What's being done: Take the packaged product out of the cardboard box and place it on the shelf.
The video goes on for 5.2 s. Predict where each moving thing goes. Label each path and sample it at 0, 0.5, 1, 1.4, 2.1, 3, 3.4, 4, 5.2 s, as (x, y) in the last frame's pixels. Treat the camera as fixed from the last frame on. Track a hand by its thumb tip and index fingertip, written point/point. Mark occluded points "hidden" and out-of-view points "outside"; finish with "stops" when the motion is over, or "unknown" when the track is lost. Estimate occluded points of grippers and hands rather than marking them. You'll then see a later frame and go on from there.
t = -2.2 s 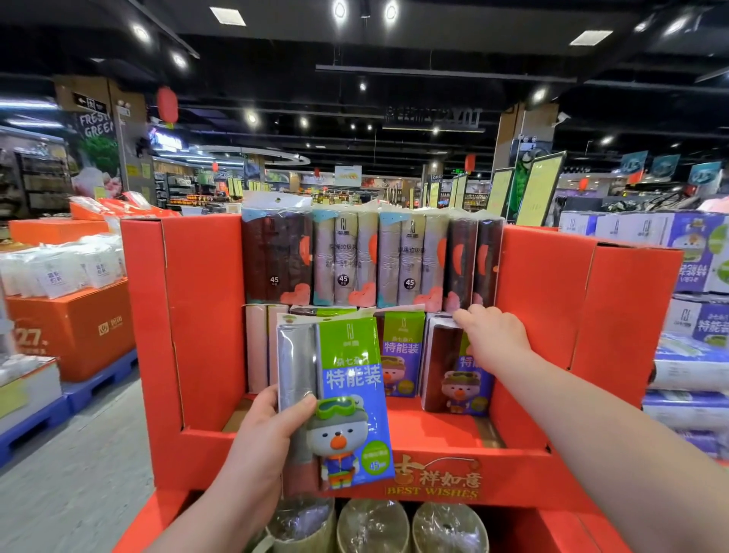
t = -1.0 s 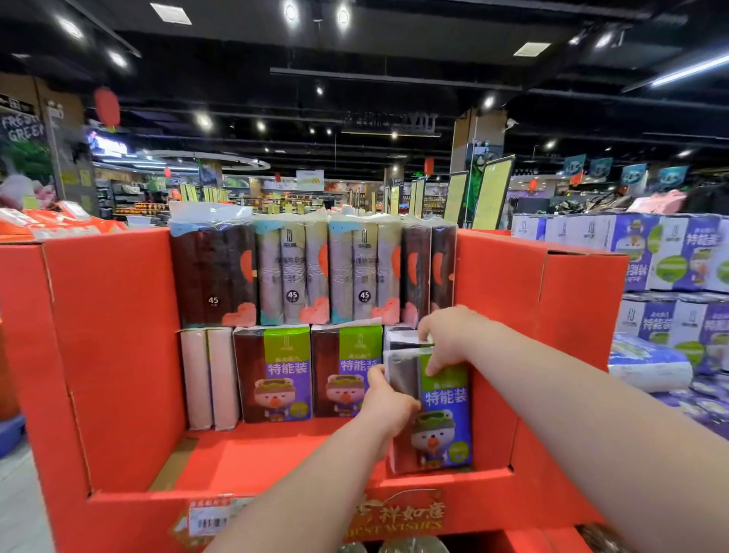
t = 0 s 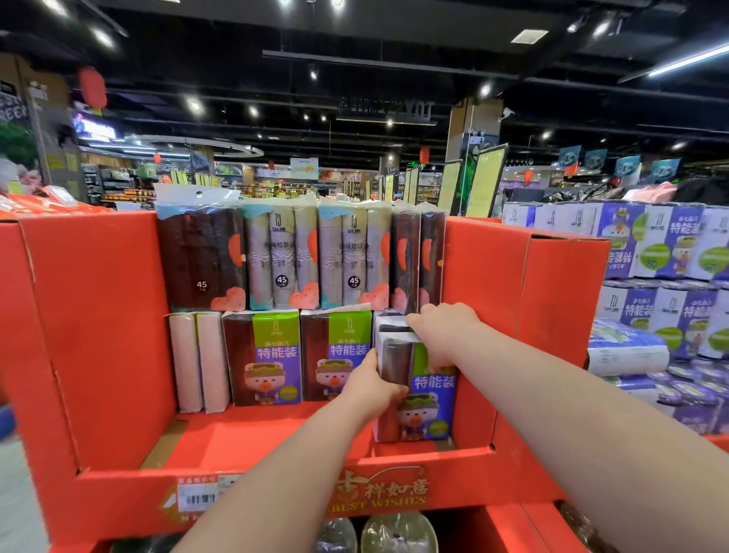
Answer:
green-blue pack of silver garbage bags: (416, 389) (415, 391) (416, 390) (418, 395) (417, 395) (421, 390) (419, 391) (417, 368) (417, 368)
left hand: (407, 390)/(385, 353) (405, 387)/(381, 358) (407, 388)/(393, 356) (398, 384)/(365, 349) (384, 403)/(355, 374) (376, 407)/(351, 382) (372, 406)/(351, 378) (328, 466)/(299, 417) unknown
right hand: (430, 357)/(415, 321) (427, 357)/(416, 319) (425, 359)/(413, 326) (428, 360)/(410, 322) (422, 392)/(400, 325) (424, 373)/(404, 319) (408, 361)/(385, 315) (353, 457)/(344, 418) unknown

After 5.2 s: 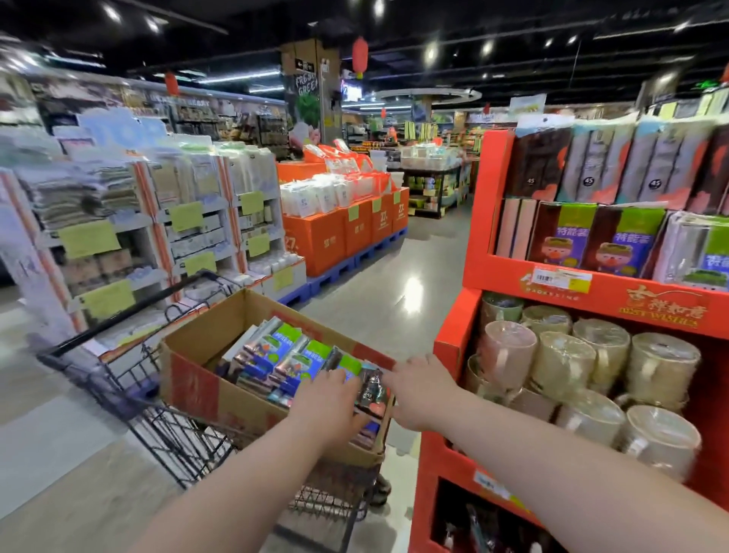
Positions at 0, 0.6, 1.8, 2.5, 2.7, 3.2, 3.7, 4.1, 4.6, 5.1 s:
green-blue pack of silver garbage bags: (268, 348) (268, 348) (268, 348) (277, 351) (275, 354) (270, 357) (264, 355) (292, 357) (323, 386) (392, 465)
green-blue pack of silver garbage bags: (302, 365) (302, 365) (302, 365) (302, 365) (305, 365) (302, 372) (299, 369) (320, 366) (355, 414) (442, 535)
left hand: (367, 409)/(356, 378) (300, 404)/(293, 378) (272, 363)/(269, 354) (272, 340)/(263, 330) (271, 338)/(257, 339) (263, 344)/(256, 338) (261, 335)/(254, 339) (287, 333)/(284, 344) (316, 366)/(318, 367) (383, 439)/(389, 439)
right hand: (391, 399)/(388, 379) (342, 393)/(338, 389) (308, 373)/(316, 369) (287, 374)/(314, 362) (285, 375)/(311, 364) (294, 367)/(318, 370) (299, 358)/(315, 364) (318, 355)/(330, 356) (357, 399)/(368, 397) (447, 508)/(461, 517)

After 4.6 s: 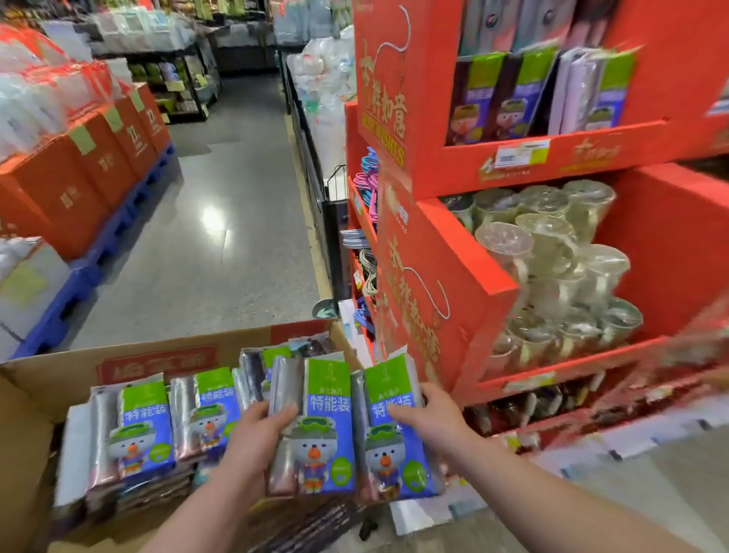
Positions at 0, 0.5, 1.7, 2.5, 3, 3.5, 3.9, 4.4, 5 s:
green-blue pack of silver garbage bags: (312, 425) (501, 464) (624, 160) (564, 89) (563, 94) (574, 93) (581, 84) (584, 76) (581, 82)
green-blue pack of silver garbage bags: (393, 431) (601, 489) (713, 179) (622, 55) (592, 108) (607, 109) (602, 107) (605, 108) (592, 115)
left hand: (296, 413)/(296, 410) (494, 450)/(489, 441) (625, 137)/(613, 140) (546, 75)/(551, 77) (547, 82)/(537, 86) (556, 81)/(547, 85) (563, 74)/(555, 76) (563, 68)/(558, 68) (563, 72)/(551, 74)
right hand: (387, 413)/(398, 401) (611, 470)/(620, 465) outside/(728, 150) (646, 39)/(648, 28) (627, 96)/(632, 68) (625, 103)/(615, 63) (617, 99)/(607, 54) (620, 109)/(609, 60) (610, 90)/(583, 54)

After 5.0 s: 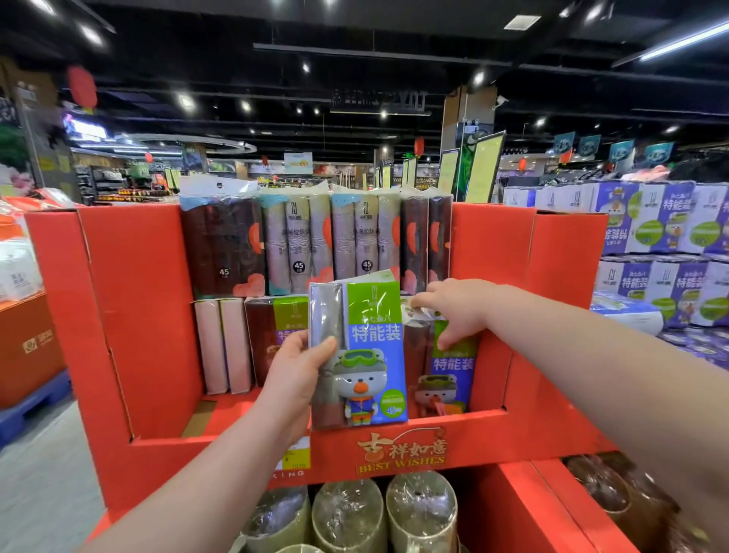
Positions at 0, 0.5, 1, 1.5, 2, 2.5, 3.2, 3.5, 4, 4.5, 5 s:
green-blue pack of silver garbage bags: (358, 353) (392, 349) (444, 367) (449, 374) (446, 371) (461, 375) (465, 382) (465, 382) hidden hidden hidden
green-blue pack of silver garbage bags: (437, 367) (456, 364) hidden hidden hidden hidden hidden hidden hidden hidden hidden
left hand: (336, 339)/(336, 334) (370, 350)/(368, 335) (431, 382)/(412, 353) (439, 390)/(394, 347) (435, 385)/(400, 368) (426, 388)/(382, 353) (272, 505)/(236, 446) outside unknown
right hand: (436, 349)/(409, 301) (410, 275)/(426, 304) (440, 344)/(426, 304) (454, 360)/(435, 317) (453, 364)/(436, 315) (418, 363)/(422, 319) (315, 489)/(296, 429) outside unknown

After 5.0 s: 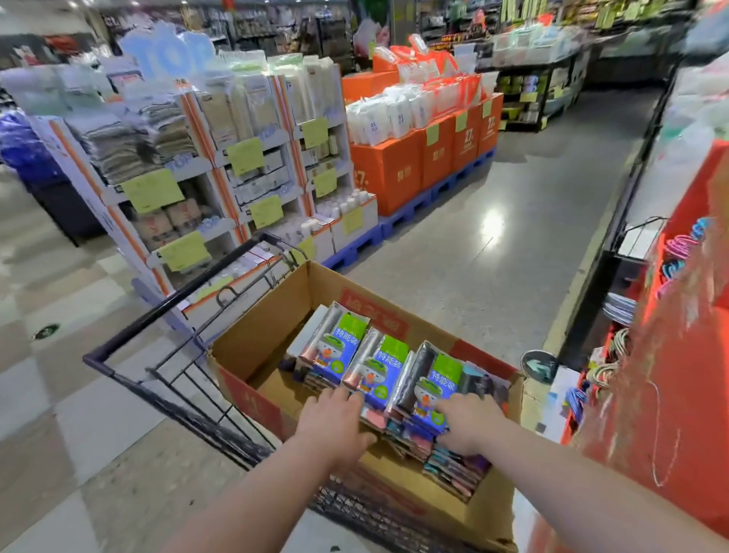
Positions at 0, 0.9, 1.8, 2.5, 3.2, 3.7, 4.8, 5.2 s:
green-blue pack of black garbage bags: (428, 390) (428, 390) (428, 381) (407, 376) (424, 387) (433, 443) outside hidden
black garbage bag roll pack marked 45: (484, 390) (484, 390) (469, 398) (454, 401) (476, 417) (502, 502) hidden hidden
left hand: (377, 429)/(361, 385) (412, 393)/(407, 366) (429, 380)/(416, 378) (406, 366)/(398, 369) (419, 378)/(418, 380) (426, 425)/(426, 425) outside unknown
right hand: (434, 435)/(433, 401) (470, 424)/(481, 416) (457, 411)/(483, 410) (456, 415)/(464, 420) (475, 431)/(488, 428) (509, 522)/(521, 519) unknown

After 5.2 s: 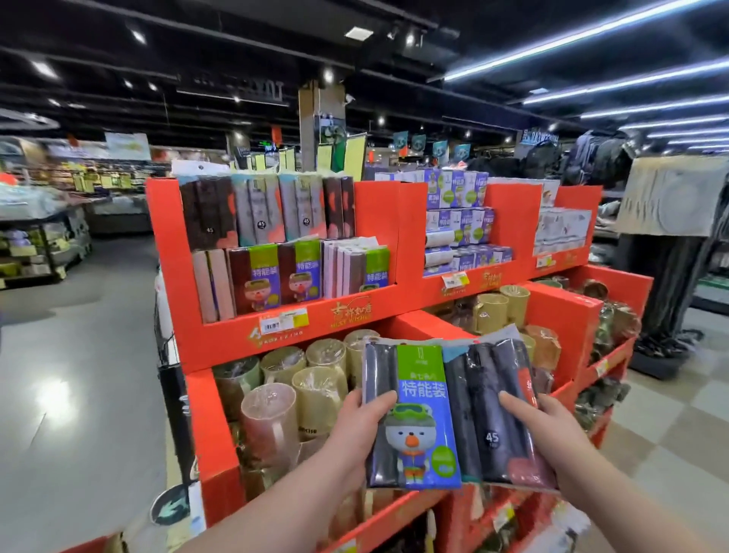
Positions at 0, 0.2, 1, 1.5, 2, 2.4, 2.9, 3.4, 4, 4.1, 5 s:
green-blue pack of black garbage bags: (411, 415) (392, 368) (338, 288) (345, 263) (352, 262) (358, 276) (367, 278) stops
black garbage bag roll pack marked 45: (497, 413) (462, 358) (394, 260) (398, 207) (408, 198) (413, 193) (391, 184) (357, 202) (351, 233) stops
left hand: (398, 398)/(392, 393) (379, 347)/(373, 347) (327, 273)/(323, 271) (346, 252)/(341, 242) (353, 256)/(348, 242) (367, 277)/(344, 250) (366, 257)/(357, 240) (356, 281)/(332, 255) (336, 289)/(317, 287) stops
right hand: (496, 398)/(499, 397) (466, 344)/(469, 346) (399, 252)/(397, 253) (401, 202)/(405, 202) (409, 194)/(414, 196) (418, 192)/(420, 192) (396, 183)/(402, 190) (369, 192)/(377, 186) (343, 219)/(342, 214) (332, 228)/(330, 229) (346, 252)/(348, 233)

